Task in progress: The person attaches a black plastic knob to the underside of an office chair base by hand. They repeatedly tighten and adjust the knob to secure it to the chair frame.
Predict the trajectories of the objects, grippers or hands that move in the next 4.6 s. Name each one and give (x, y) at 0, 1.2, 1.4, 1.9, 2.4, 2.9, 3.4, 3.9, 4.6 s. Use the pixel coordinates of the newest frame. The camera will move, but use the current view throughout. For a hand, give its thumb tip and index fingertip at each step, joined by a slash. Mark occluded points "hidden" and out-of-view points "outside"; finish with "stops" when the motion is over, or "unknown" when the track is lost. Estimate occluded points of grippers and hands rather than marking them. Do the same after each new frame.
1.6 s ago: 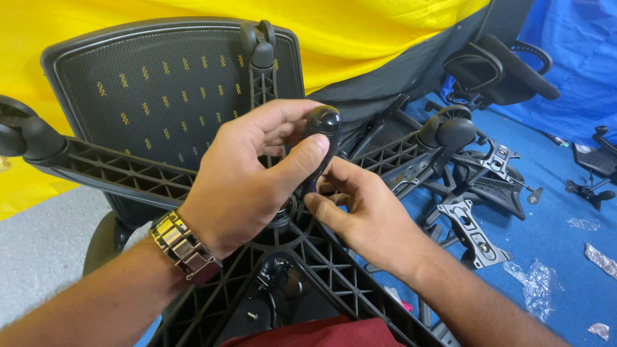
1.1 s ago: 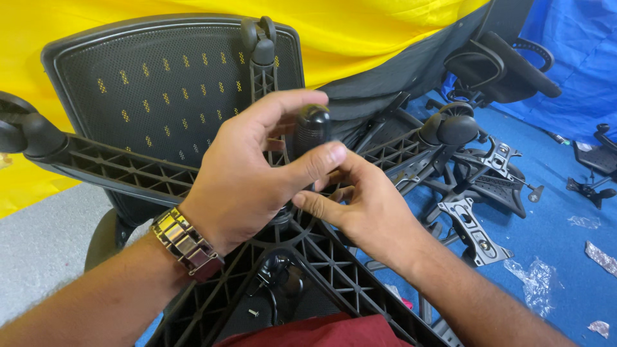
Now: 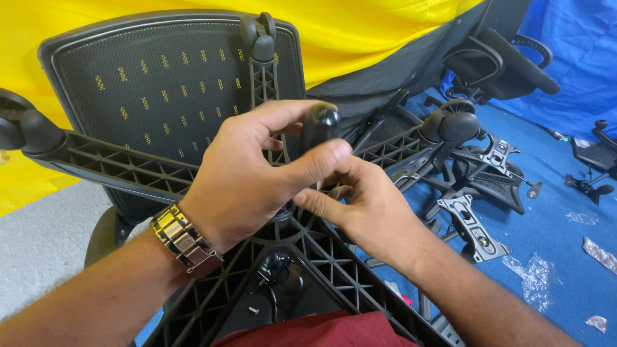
black-handled screwdriver: (316, 145) (315, 150) (309, 149) (319, 153) (312, 150) (309, 148) (310, 148) (310, 152) (328, 155)
left hand: (338, 159)/(334, 123) (323, 136)/(328, 111) (332, 149)/(327, 112) (330, 146)/(333, 107) (339, 156)/(333, 107) (335, 148)/(328, 107) (338, 147)/(323, 104) (341, 161)/(332, 111) (333, 149)/(335, 114)

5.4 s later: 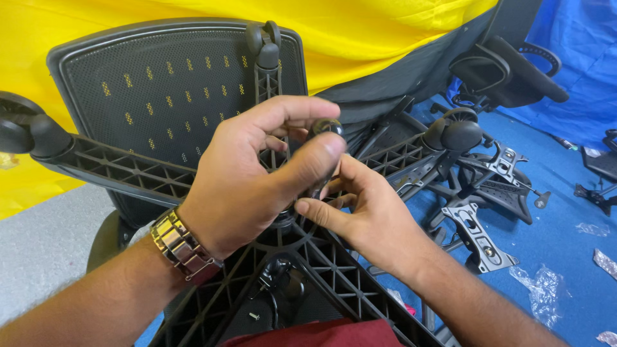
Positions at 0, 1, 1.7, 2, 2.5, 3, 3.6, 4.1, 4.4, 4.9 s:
left hand: (335, 149)/(337, 115) (338, 159)/(337, 114) (342, 165)/(345, 132) (344, 175)/(341, 125) (342, 173)/(337, 124) (343, 175)/(337, 128) (343, 179)/(338, 137) (336, 171)/(335, 129) (337, 170)/(327, 129) (340, 179)/(332, 131)
right hand: (301, 210)/(305, 184) (301, 208)/(299, 178) (299, 217)/(294, 189) (302, 212)/(303, 174) (303, 209)/(312, 180) (303, 206)/(305, 188) (301, 208)/(305, 181) (302, 205)/(301, 183) (300, 209)/(296, 200) (297, 207)/(293, 192)

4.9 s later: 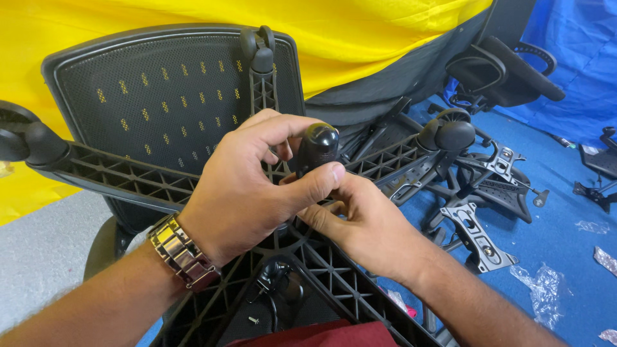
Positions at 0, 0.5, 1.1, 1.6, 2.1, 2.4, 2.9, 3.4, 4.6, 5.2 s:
black-handled screwdriver: (314, 159) (310, 157) (309, 157) (309, 151) (314, 150) (304, 158) (304, 151) (293, 154) (338, 147) (382, 116)
black five-star chair base with casters: (282, 220) (282, 220) (282, 220) (282, 220) (282, 220) (282, 220) (282, 220) (282, 220) (282, 220) (282, 207)
left hand: (335, 182)/(327, 133) (333, 178)/(325, 134) (335, 174)/(326, 140) (331, 168)/(326, 138) (315, 155)/(319, 118) (333, 177)/(323, 129) (290, 147)/(302, 106) (324, 159)/(318, 119) (326, 197)/(312, 142) (291, 257)/(297, 171)
right hand: (294, 210)/(290, 195) (297, 210)/(296, 198) (299, 206)/(298, 177) (297, 202)/(289, 183) (300, 194)/(290, 169) (293, 206)/(305, 184) (312, 184)/(312, 179) (298, 203)/(305, 193) (320, 192)/(311, 174) (348, 155)/(345, 139)

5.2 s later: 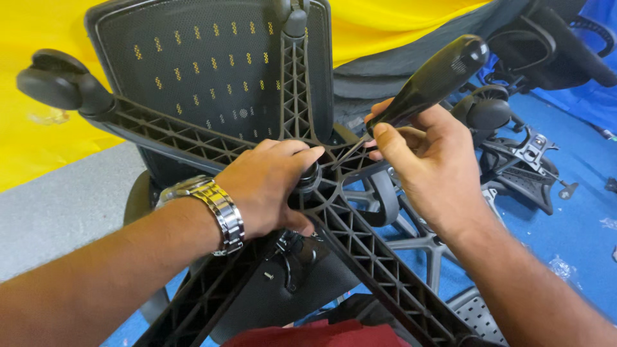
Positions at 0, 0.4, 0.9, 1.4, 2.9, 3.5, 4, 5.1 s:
black-handled screwdriver: (419, 90) (369, 130) (359, 120) (348, 114) (319, 131) (325, 133) (323, 132) (312, 131)
black five-star chair base with casters: (307, 180) (298, 173) (290, 156) (285, 149) (310, 167) stops
left hand: (312, 232)/(323, 146) (287, 218)/(313, 146) (270, 186)/(306, 133) (253, 155)/(297, 123) (349, 147)/(322, 103) (361, 136)/(324, 105) (364, 133)/(330, 95) (357, 127)/(318, 99)
right hand: (380, 130)/(377, 114) (345, 163)/(340, 148) (340, 156)/(334, 141) (324, 153)/(320, 138) (310, 176)/(303, 148) (314, 176)/(306, 139) (315, 171)/(304, 133) (311, 175)/(319, 154)

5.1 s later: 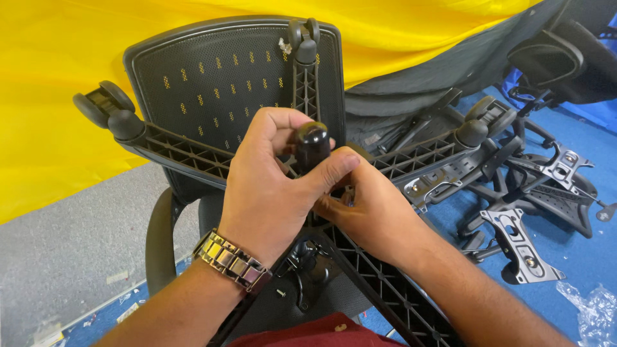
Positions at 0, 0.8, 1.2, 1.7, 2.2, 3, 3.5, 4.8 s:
left hand: (351, 158)/(315, 130) (343, 158)/(316, 122) (336, 155)/(319, 120) (342, 160)/(313, 118) (340, 153)/(320, 117) (344, 162)/(320, 125) (341, 153)/(326, 123) (326, 147)/(316, 118)
right hand: (312, 198)/(322, 176) (318, 198)/(316, 188) (317, 192)/(311, 177) (318, 199)/(318, 190) (315, 200)/(311, 184) (307, 205)/(306, 177) (314, 200)/(309, 175) (318, 187)/(322, 192)

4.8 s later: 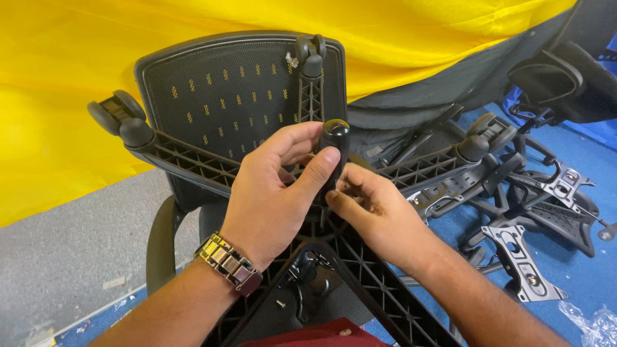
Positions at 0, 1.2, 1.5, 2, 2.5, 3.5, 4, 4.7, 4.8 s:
black-handled screwdriver: (331, 161) (317, 164) (329, 165) stops
left hand: (336, 155)/(326, 128) (340, 176)/(328, 146) (352, 182)/(335, 183) (346, 177)/(336, 172) (352, 179)/(338, 157) (354, 167)/(327, 139) (353, 170)/(328, 131) (351, 169)/(337, 143) (352, 171)/(333, 140)
right hand: (326, 195)/(329, 199) (326, 206)/(315, 190) (324, 205)/(322, 183) (330, 197)/(317, 187) (326, 203)/(321, 200) (323, 202)/(322, 184) (326, 201)/(320, 182) (321, 202)/(314, 185) (320, 204)/(317, 190)

